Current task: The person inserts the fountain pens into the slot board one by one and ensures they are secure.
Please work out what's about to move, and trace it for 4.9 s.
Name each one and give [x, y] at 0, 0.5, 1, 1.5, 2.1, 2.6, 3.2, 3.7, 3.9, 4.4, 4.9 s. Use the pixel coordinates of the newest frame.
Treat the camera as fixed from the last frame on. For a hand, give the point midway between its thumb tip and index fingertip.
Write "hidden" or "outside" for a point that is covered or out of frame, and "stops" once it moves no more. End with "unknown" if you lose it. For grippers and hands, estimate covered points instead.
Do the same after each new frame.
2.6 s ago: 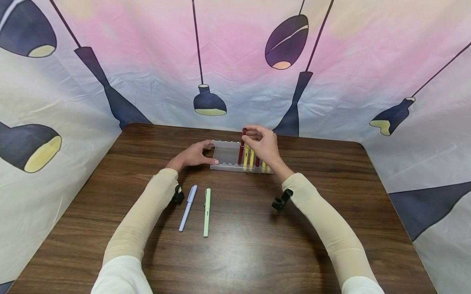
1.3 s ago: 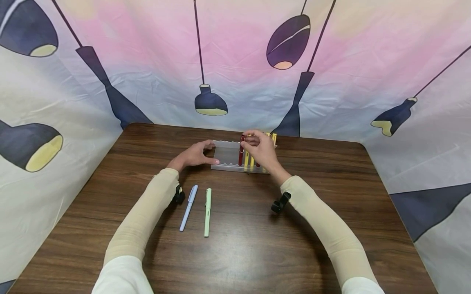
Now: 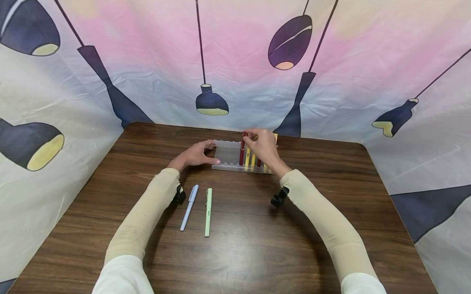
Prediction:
right hand: [237, 134] [238, 134] [233, 140] [218, 161] [204, 181] [200, 190] [198, 193] stops

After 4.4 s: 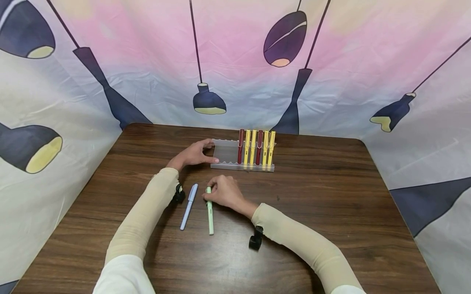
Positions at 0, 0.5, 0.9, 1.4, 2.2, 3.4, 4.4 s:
light green fountain pen: [210, 211] [212, 210] [212, 210] [213, 209] [214, 202] [223, 169] [230, 146]
right hand: [199, 193] [201, 192] [200, 192] [200, 190] [204, 180] [216, 150] [225, 129]

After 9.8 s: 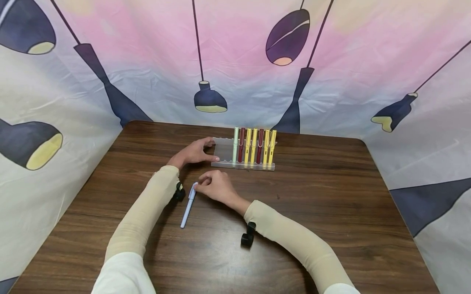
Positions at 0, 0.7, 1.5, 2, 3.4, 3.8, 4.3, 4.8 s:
light blue fountain pen: [189, 205] [189, 205] [191, 207] [197, 207] [202, 209] stops

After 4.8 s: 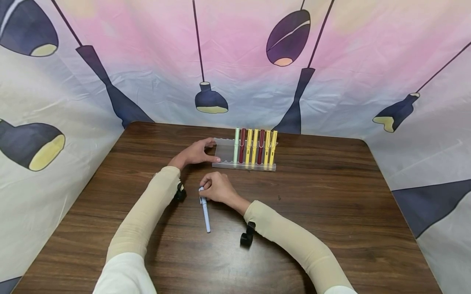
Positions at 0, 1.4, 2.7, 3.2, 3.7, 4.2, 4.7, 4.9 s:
light blue fountain pen: [205, 210] [208, 209] [213, 192] [217, 182] [222, 165] [229, 146] [230, 142] [230, 142]
right hand: [193, 191] [191, 193] [202, 173] [207, 162] [214, 148] [220, 132] [222, 126] [222, 127]

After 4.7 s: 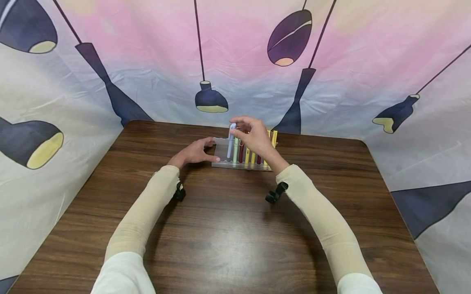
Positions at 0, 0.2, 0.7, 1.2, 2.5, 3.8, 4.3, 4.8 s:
right hand: [223, 126] [222, 127] [221, 131] [221, 135] [221, 133] [226, 129] [250, 126] [282, 141]

